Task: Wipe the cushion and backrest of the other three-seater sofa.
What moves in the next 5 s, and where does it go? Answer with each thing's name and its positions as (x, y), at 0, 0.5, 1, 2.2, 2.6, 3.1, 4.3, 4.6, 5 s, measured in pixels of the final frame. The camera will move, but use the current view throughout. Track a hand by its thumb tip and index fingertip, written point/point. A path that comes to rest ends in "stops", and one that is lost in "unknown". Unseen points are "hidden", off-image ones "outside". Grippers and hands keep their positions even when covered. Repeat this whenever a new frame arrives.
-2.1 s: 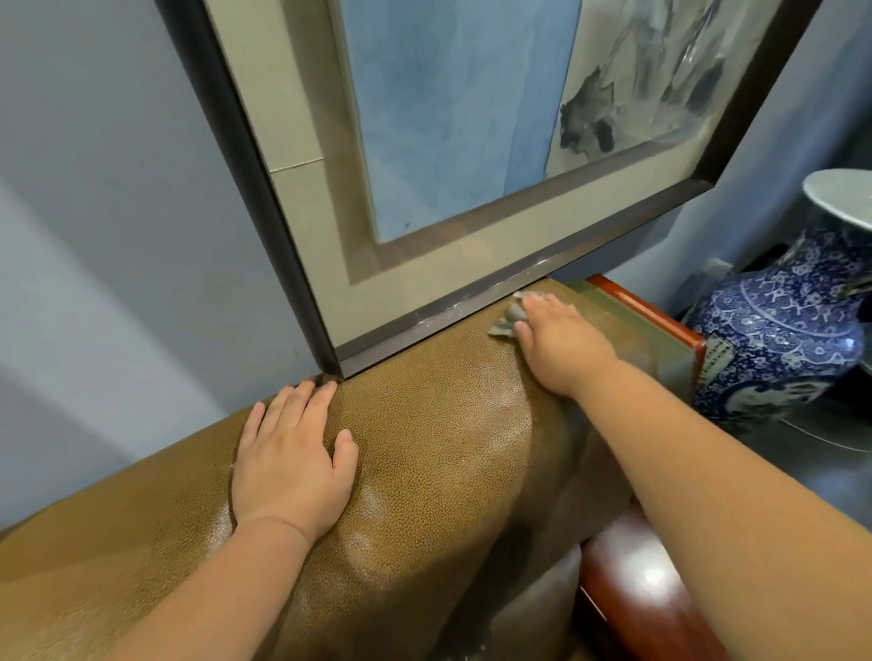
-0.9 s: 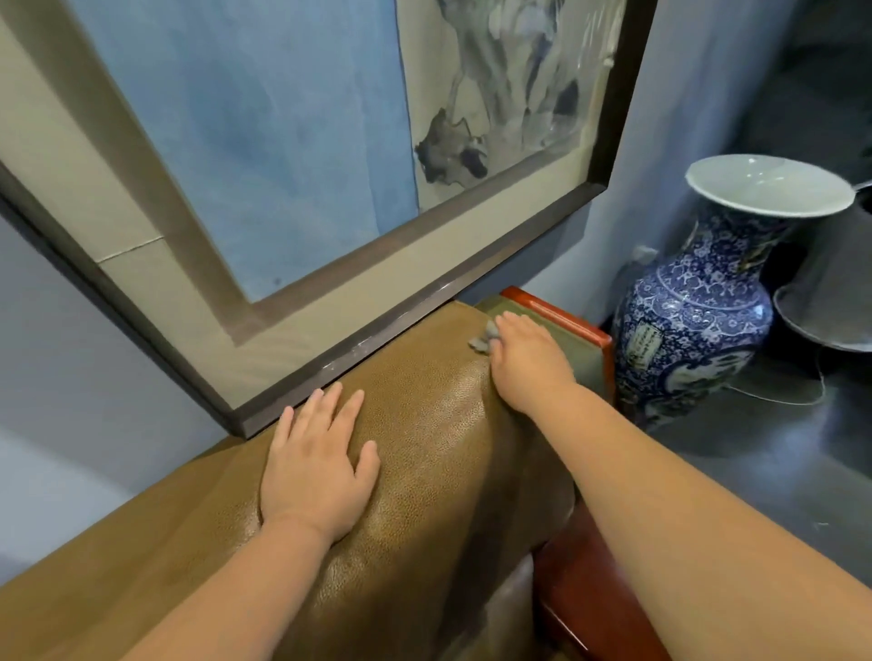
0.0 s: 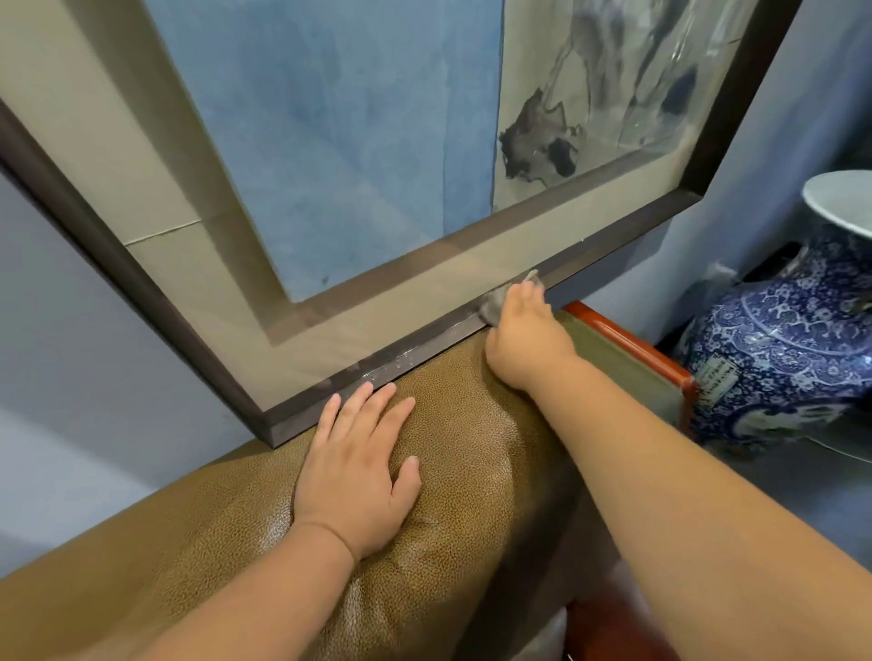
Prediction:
small gray cleaning cloth: (501, 300) (434, 343) (329, 424) (578, 466) (601, 449) (629, 473) (619, 540) (591, 568) (593, 571)
left hand: (413, 454)/(408, 401) (409, 454)/(402, 405) (327, 523)/(304, 455) (466, 505)/(451, 428) (523, 485)/(530, 425) (532, 516)/(554, 452) (530, 514)/(551, 451) (535, 550)/(560, 482) (539, 558)/(562, 498)
right hand: (498, 328)/(516, 295) (420, 366)/(439, 336) (340, 436)/(341, 399) (573, 493)/(607, 444) (621, 452)/(652, 436) (630, 483)/(670, 483) (610, 536)/(641, 528) (579, 551)/(614, 550) (577, 563)/(617, 558)

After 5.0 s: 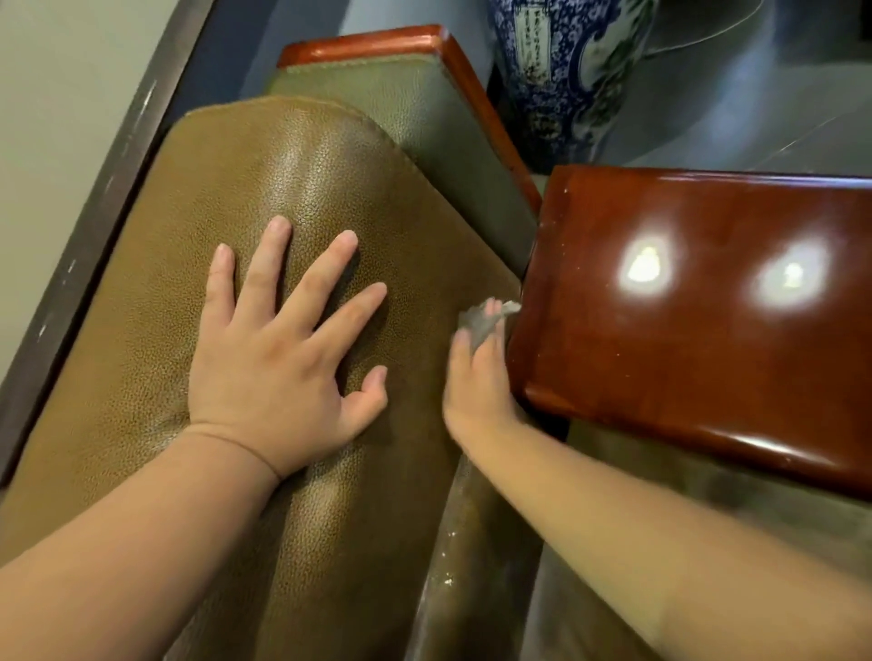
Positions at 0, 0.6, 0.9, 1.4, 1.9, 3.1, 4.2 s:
small gray cleaning cloth: (481, 320) (441, 346) (427, 335) (442, 331) (431, 370) (297, 533) (396, 516)
left hand: (375, 358)/(364, 282) (374, 359)/(367, 282) (371, 353)/(365, 280) (369, 358)/(365, 284) (367, 353)/(364, 274) (206, 594)/(200, 477) (224, 598)/(207, 472)
right hand: (460, 325)/(498, 291) (429, 360)/(459, 304) (415, 345)/(429, 297) (418, 336)/(431, 288) (411, 389)/(438, 322) (277, 567)/(308, 483) (385, 540)/(415, 479)

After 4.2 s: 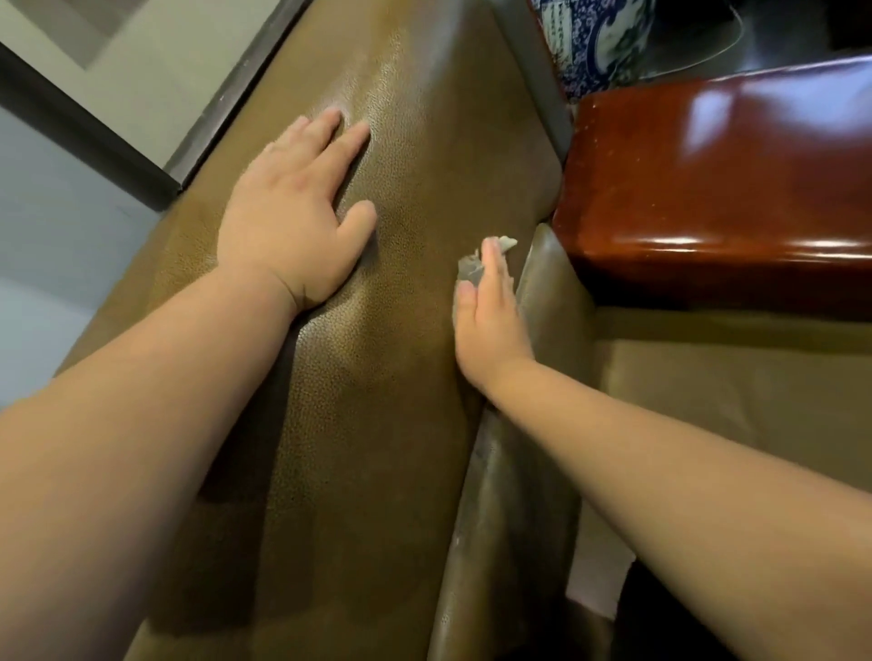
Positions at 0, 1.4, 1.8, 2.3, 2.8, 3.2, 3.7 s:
small gray cleaning cloth: (477, 266) (485, 368) (477, 379) (366, 350) (308, 395) (243, 609) outside
left hand: (370, 199)/(359, 122) (293, 435)/(287, 325) (291, 434)/(286, 322) (292, 425)/(283, 317) (260, 411)/(267, 316) (143, 610)/(173, 475) outside
right hand: (469, 278)/(492, 238) (473, 386)/(501, 347) (464, 389)/(492, 352) (341, 371)/(379, 305) (309, 434)/(295, 346) (234, 659)/(222, 535) outside

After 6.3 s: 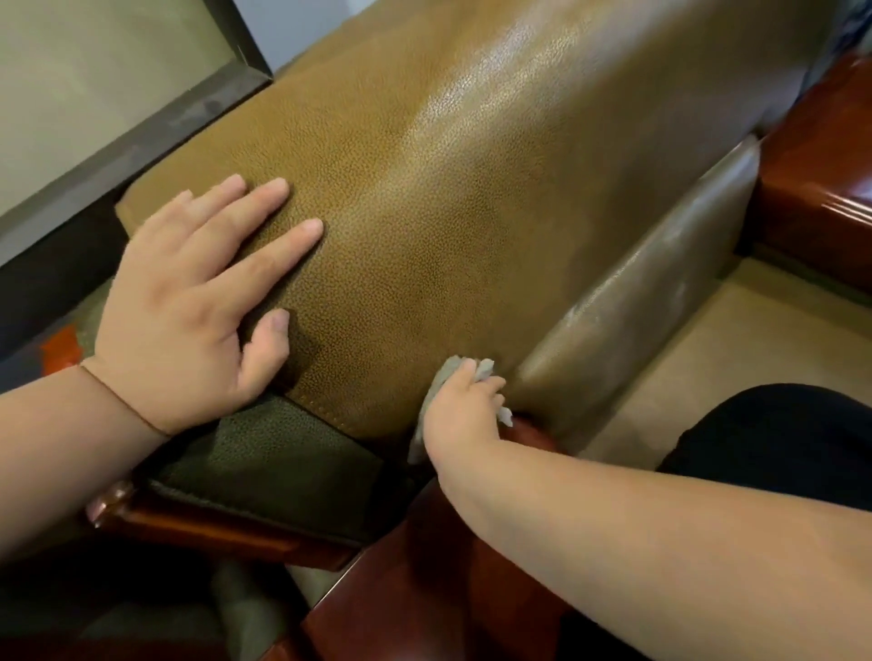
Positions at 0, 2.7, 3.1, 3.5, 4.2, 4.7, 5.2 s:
small gray cleaning cloth: (455, 384) (607, 329) (639, 325) (643, 310) (693, 283) (699, 272) (685, 304)
left hand: (287, 297)/(306, 216) (628, 303)/(648, 246) (618, 312)/(640, 256) (620, 311)/(638, 249) (633, 307)/(648, 238) (629, 311)/(645, 245) (639, 313)/(662, 243)
right hand: (475, 366)/(497, 376) (631, 312)/(642, 331) (647, 315)/(647, 339) (653, 298)/(651, 324) (696, 270)/(705, 289) (707, 262)/(719, 276) (687, 296)/(681, 318)

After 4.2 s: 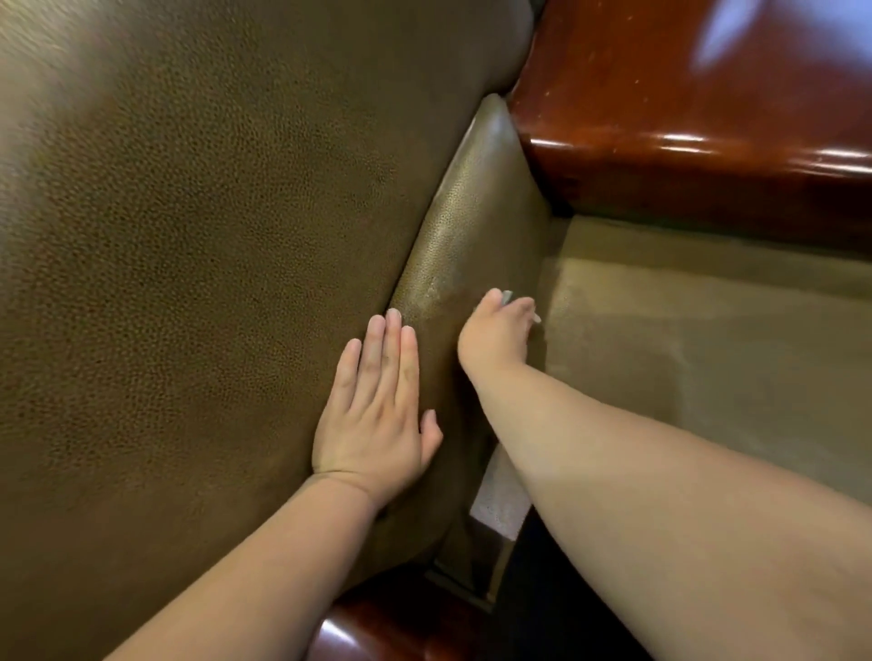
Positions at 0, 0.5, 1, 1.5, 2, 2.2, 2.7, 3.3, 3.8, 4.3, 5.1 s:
small gray cleaning cloth: (508, 303) (514, 282) (519, 319) (514, 267) (515, 199) (485, 166) (475, 139) (479, 144) (453, 231) (440, 232) (498, 334)
left hand: (423, 402)/(394, 317) (425, 403)/(402, 322) (438, 399)/(420, 310) (473, 307)/(467, 230) (472, 316)/(463, 231) (472, 322)/(463, 235) (473, 328)/(462, 252) (479, 324)/(467, 246) (418, 483)/(406, 397) (422, 475)/(415, 391) (433, 466)/(425, 385)
right hand: (500, 293)/(529, 298) (512, 274)/(540, 273) (512, 316)/(525, 330) (499, 268)/(536, 238) (514, 185)/(529, 181) (473, 155)/(507, 101) (467, 175)/(468, 131) (471, 160)/(471, 123) (448, 231)/(441, 191) (433, 233)/(463, 175) (494, 339)/(492, 339)

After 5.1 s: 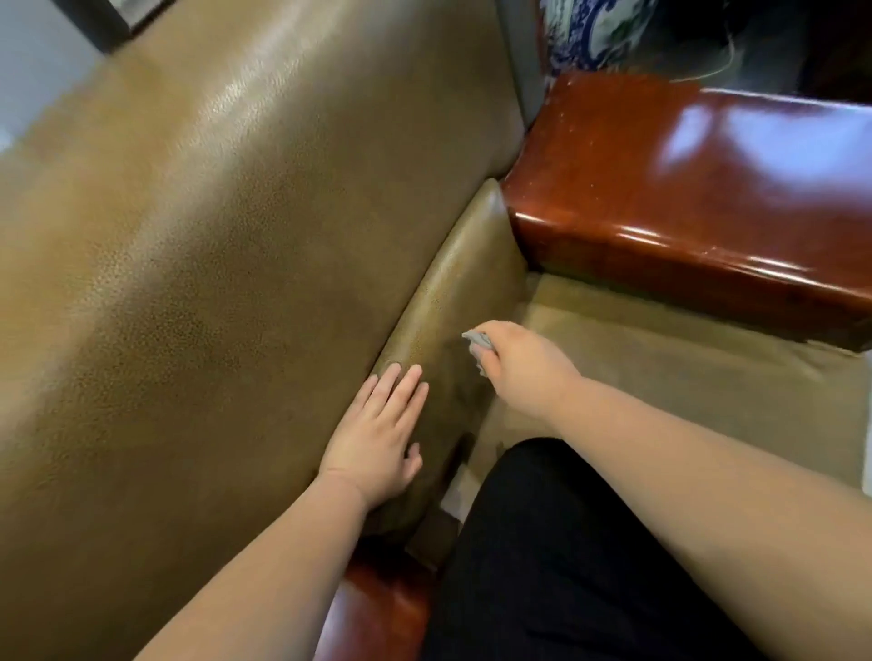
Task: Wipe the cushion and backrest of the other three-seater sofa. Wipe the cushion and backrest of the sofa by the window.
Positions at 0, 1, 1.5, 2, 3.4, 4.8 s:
small gray cleaning cloth: (478, 343) outside outside hidden outside outside
left hand: (418, 444)/(418, 381) outside outside unknown
right hand: (475, 346)/(473, 347) outside outside unknown

